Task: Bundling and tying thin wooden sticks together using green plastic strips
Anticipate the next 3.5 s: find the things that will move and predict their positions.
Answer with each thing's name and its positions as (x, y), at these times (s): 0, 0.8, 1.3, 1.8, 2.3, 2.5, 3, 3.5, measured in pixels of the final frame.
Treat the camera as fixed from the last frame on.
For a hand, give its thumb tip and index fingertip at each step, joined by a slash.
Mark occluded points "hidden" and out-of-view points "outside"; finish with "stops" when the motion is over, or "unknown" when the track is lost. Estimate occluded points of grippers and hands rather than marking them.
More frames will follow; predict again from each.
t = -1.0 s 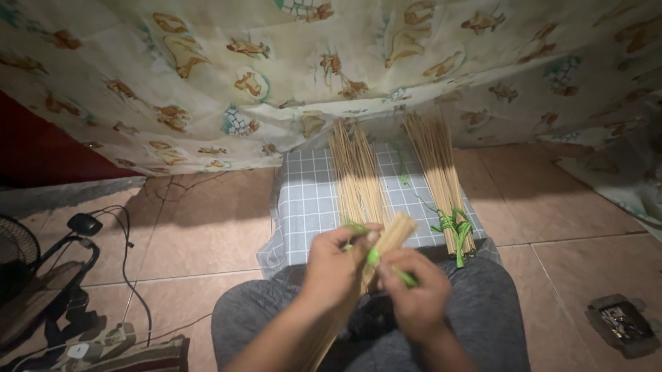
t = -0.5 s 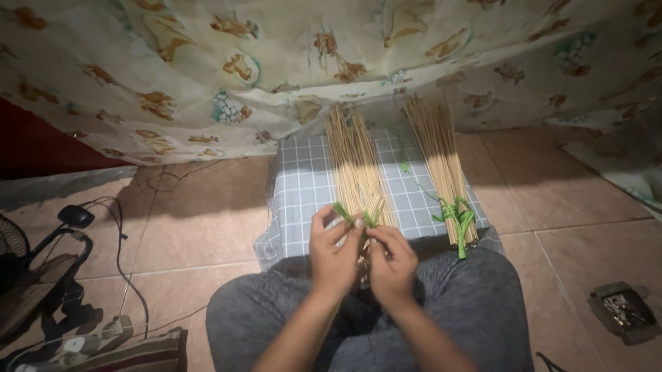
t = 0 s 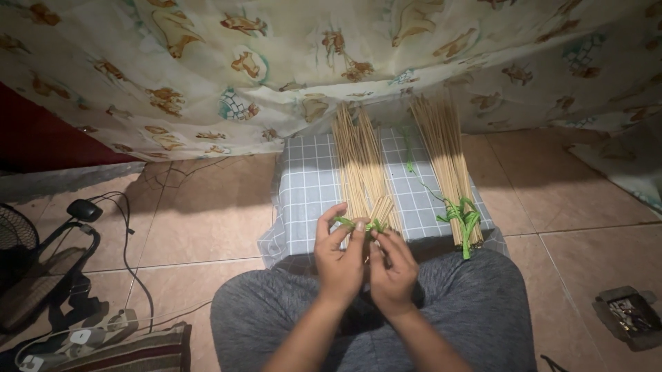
bundle of thin wooden sticks: (366, 258) (339, 293) (336, 295) (336, 299) (338, 317) (342, 322) (346, 310) (345, 311)
green plastic strip: (367, 225) (374, 266) (360, 283) (373, 278) (394, 248) (395, 246) (392, 240) (376, 248)
left hand: (363, 227)/(369, 223) (357, 221)/(362, 200) (340, 245)/(346, 243) (363, 241)/(363, 251) (373, 263)/(362, 275) (372, 273)/(364, 271) (374, 249)/(377, 247) (367, 252)/(374, 248)
right hand: (373, 248)/(375, 232) (365, 237)/(361, 234) (360, 246)/(352, 250) (361, 258)/(359, 253) (379, 245)/(375, 240) (377, 246)/(376, 236) (378, 231)/(378, 236) (367, 232)/(368, 227)

